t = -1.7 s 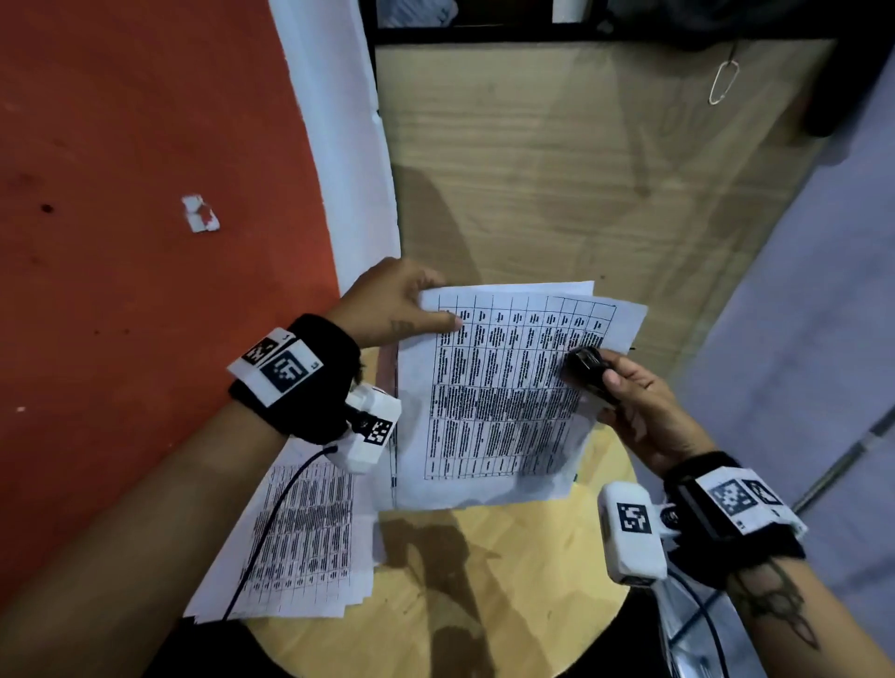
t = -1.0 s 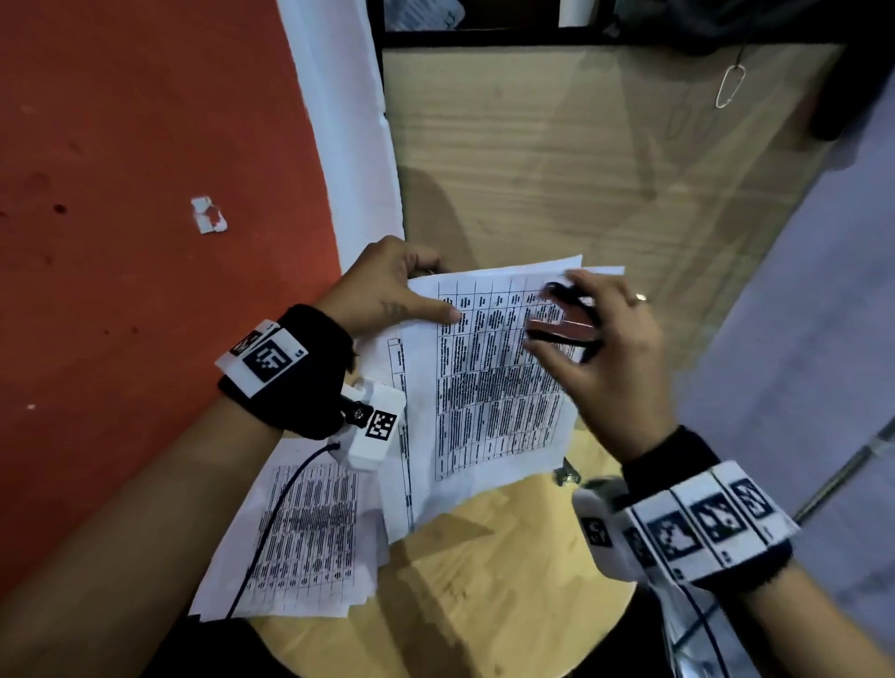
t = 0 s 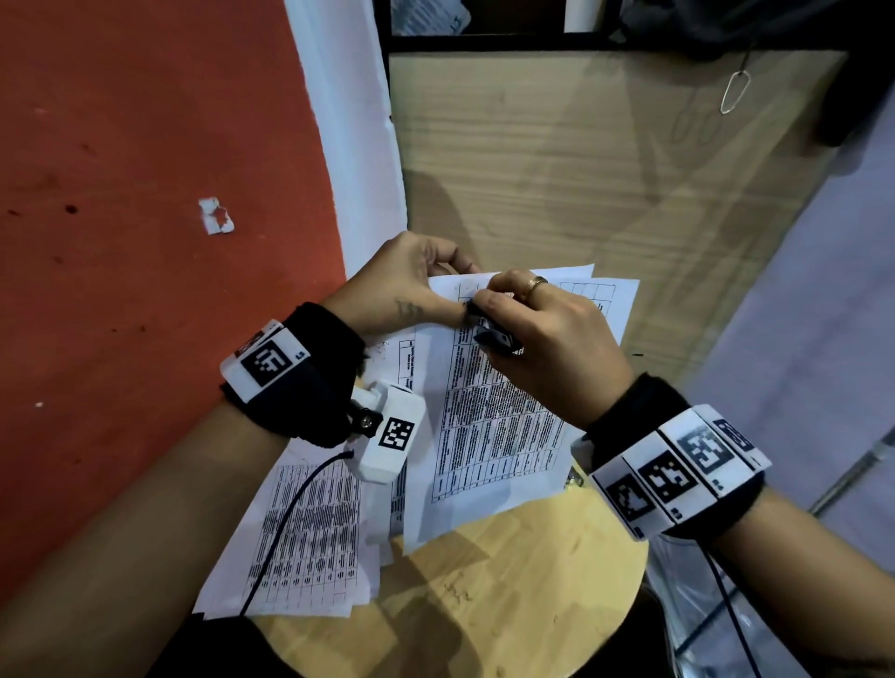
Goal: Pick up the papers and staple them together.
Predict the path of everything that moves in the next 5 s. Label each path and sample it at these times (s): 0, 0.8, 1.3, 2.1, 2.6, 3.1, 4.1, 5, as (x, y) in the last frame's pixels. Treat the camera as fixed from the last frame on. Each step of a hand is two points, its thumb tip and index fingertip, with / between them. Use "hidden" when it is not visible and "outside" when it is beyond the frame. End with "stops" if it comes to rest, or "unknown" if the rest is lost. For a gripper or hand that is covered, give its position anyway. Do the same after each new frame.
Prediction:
few printed sheets: (496, 405) (503, 401) (514, 379) (476, 375) (470, 388) (499, 393) (488, 397) (478, 397)
black staple remover: (494, 330) (501, 323) (524, 307) (522, 332) (520, 315) (526, 316) (507, 321) (499, 322)
left hand: (478, 324)/(480, 291) (482, 322)/(482, 288) (486, 306)/(488, 268) (466, 297)/(451, 283) (451, 310)/(452, 300) (496, 315)/(472, 312) (497, 314)/(468, 313) (482, 333)/(480, 317)
right hand: (486, 338)/(480, 313) (486, 327)/(487, 310) (482, 322)/(496, 285) (497, 354)/(506, 313) (495, 358)/(486, 304) (490, 357)/(489, 302) (497, 325)/(486, 296) (489, 323)/(487, 308)

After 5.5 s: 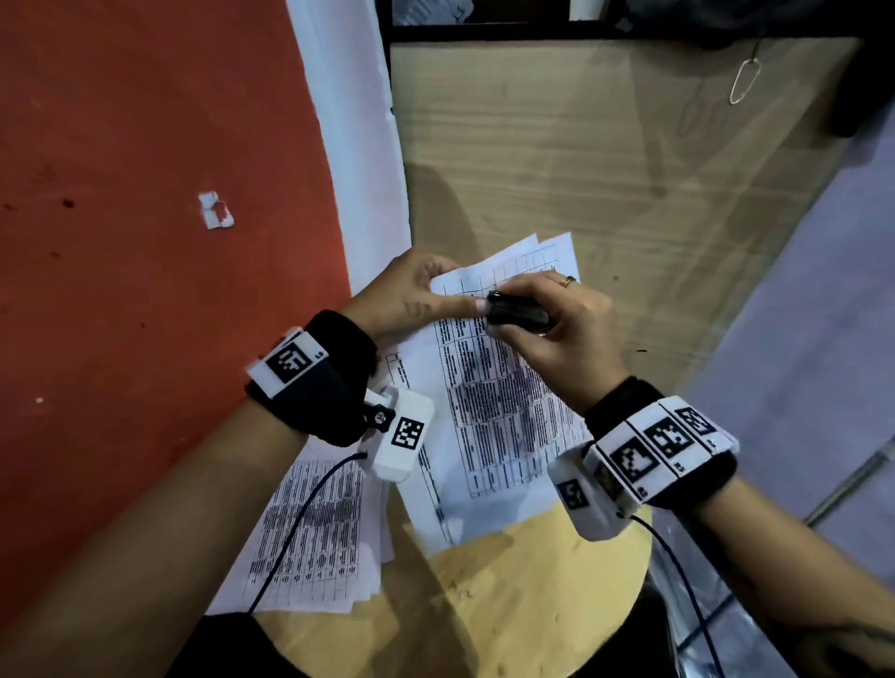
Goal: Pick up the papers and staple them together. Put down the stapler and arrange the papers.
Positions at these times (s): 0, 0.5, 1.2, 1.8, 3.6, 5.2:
few printed sheets: (496, 394) (491, 384) (444, 378) (417, 372) hidden hidden
black staple remover: (519, 312) (524, 315) (513, 354) (522, 366) (491, 481) (491, 481)
dark waste bin with light rim: hidden hidden hidden hidden (624, 625) outside
left hand: (493, 309)/(487, 303) (474, 307)/(471, 299) (425, 321)/(421, 310) (363, 368)/(351, 344) (556, 591)/(560, 547) (505, 593)/(465, 557)
right hand: (491, 325)/(498, 293) (486, 318)/(506, 289) (517, 387)/(504, 341) (511, 363)/(522, 353) (705, 634)/(716, 649) outside

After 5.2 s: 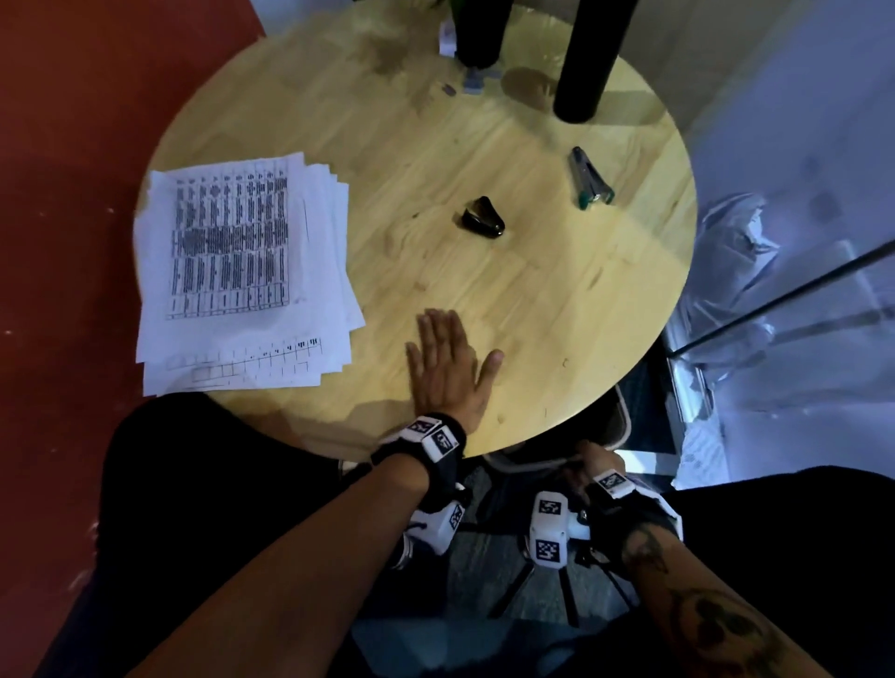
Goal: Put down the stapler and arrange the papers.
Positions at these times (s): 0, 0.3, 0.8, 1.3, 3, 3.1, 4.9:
dark waste bin with light rim: (573, 436) (577, 434) (555, 453) (574, 440) (599, 440) (595, 440) (643, 380)
left hand: (503, 351)/(454, 313) (430, 278)/(411, 263) (520, 325)/(513, 291) (482, 371)/(467, 323) (611, 413)/(585, 351) (599, 389)/(570, 337) (557, 385)/(525, 311)
right hand: (574, 447)/(579, 451) (576, 450)/(585, 444) (597, 456)/(604, 454) (603, 445)/(607, 448) (615, 457)/(612, 475) (607, 454)/(608, 465) (716, 358)/(718, 368)

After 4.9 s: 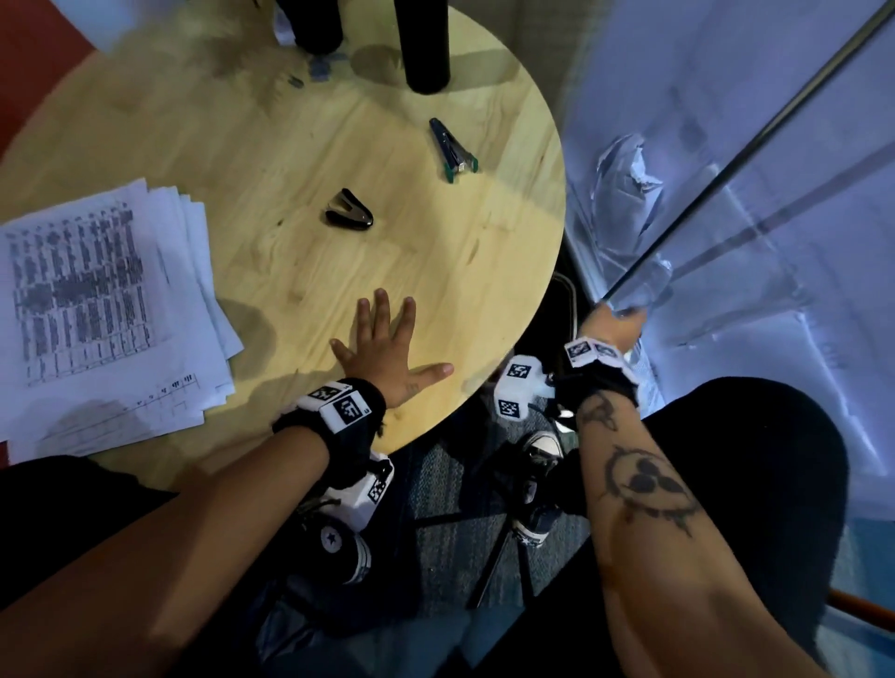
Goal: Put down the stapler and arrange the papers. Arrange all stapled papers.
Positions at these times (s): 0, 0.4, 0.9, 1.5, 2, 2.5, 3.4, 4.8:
stack of printed papers: (101, 319) (101, 319) (132, 323) (145, 315) (179, 314) (197, 330) (207, 269) (165, 245)
left hand: (452, 367)/(410, 299) (226, 297)/(234, 301) (49, 348)/(27, 385) (57, 345)/(49, 367) (122, 342)/(105, 357) (132, 349)/(134, 364) (58, 277)/(124, 267) outside
right hand: (607, 306)/(615, 314) (278, 286)/(299, 270) (206, 427)/(213, 389) (213, 349)/(256, 314) (230, 309)/(264, 297) (232, 310)/(219, 299) (201, 239)/(224, 243) (251, 282)/(236, 222)

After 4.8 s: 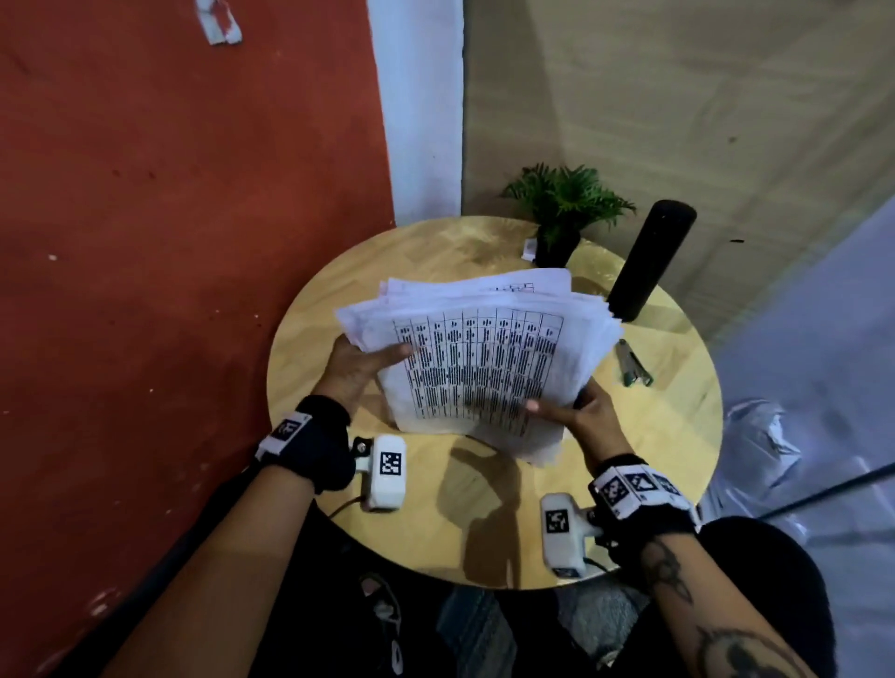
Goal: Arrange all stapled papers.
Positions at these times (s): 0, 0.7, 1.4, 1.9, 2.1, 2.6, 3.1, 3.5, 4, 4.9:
stack of printed papers: (478, 366) (495, 357) (479, 379) (480, 385) (480, 384) (483, 380) (489, 372) (483, 376) (475, 380) (473, 378)
left hand: (426, 350)/(415, 320) (445, 329)/(430, 305) (397, 289)/(379, 296) (399, 279)/(383, 276) (397, 268)/(384, 275) (411, 292)/(395, 305) (436, 298)/(406, 299) (430, 344)/(393, 323) (388, 297)/(384, 323) (411, 370)/(370, 352)
right hand: (523, 410)/(536, 373) (547, 372)/(561, 359) (542, 368)/(574, 294) (548, 351)/(551, 304) (557, 361)/(596, 296) (537, 363)/(606, 325) (533, 390)/(550, 364) (530, 381)/(554, 354) (538, 342)/(556, 313) (538, 405)/(552, 375)

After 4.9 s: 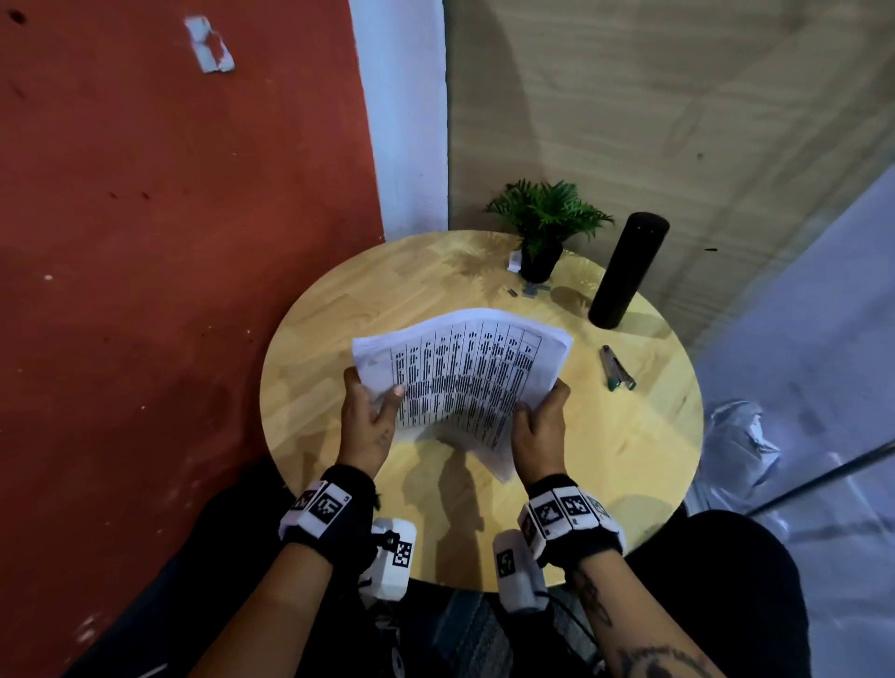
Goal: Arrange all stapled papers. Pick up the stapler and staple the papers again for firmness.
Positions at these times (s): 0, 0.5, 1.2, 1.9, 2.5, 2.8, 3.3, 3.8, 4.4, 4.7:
stack of printed papers: (461, 384) (468, 380) (446, 404) (450, 454) (454, 412) (464, 362) (466, 386) (472, 395) (459, 399) (456, 405)
small metal stapler: (615, 369) (615, 369) (615, 369) (608, 356) (553, 351) (575, 340) (569, 391) (582, 384) (523, 305) (414, 345)
left hand: (402, 377)/(362, 362) (403, 384)/(373, 361) (401, 379)/(392, 368) (408, 423)/(393, 429) (410, 401)/(407, 376) (413, 359)/(407, 348) (392, 358)/(382, 348) (375, 345)/(373, 332) (378, 354)/(375, 345) (379, 354)/(379, 337)
right hand: (524, 408)/(538, 379) (519, 414)/(533, 391) (510, 390)/(524, 376) (599, 375)/(609, 352) (529, 361)/(534, 355) (544, 339)/(555, 339) (550, 388)/(561, 383) (554, 365)/(566, 366) (495, 305)/(505, 289) (440, 344)/(425, 321)

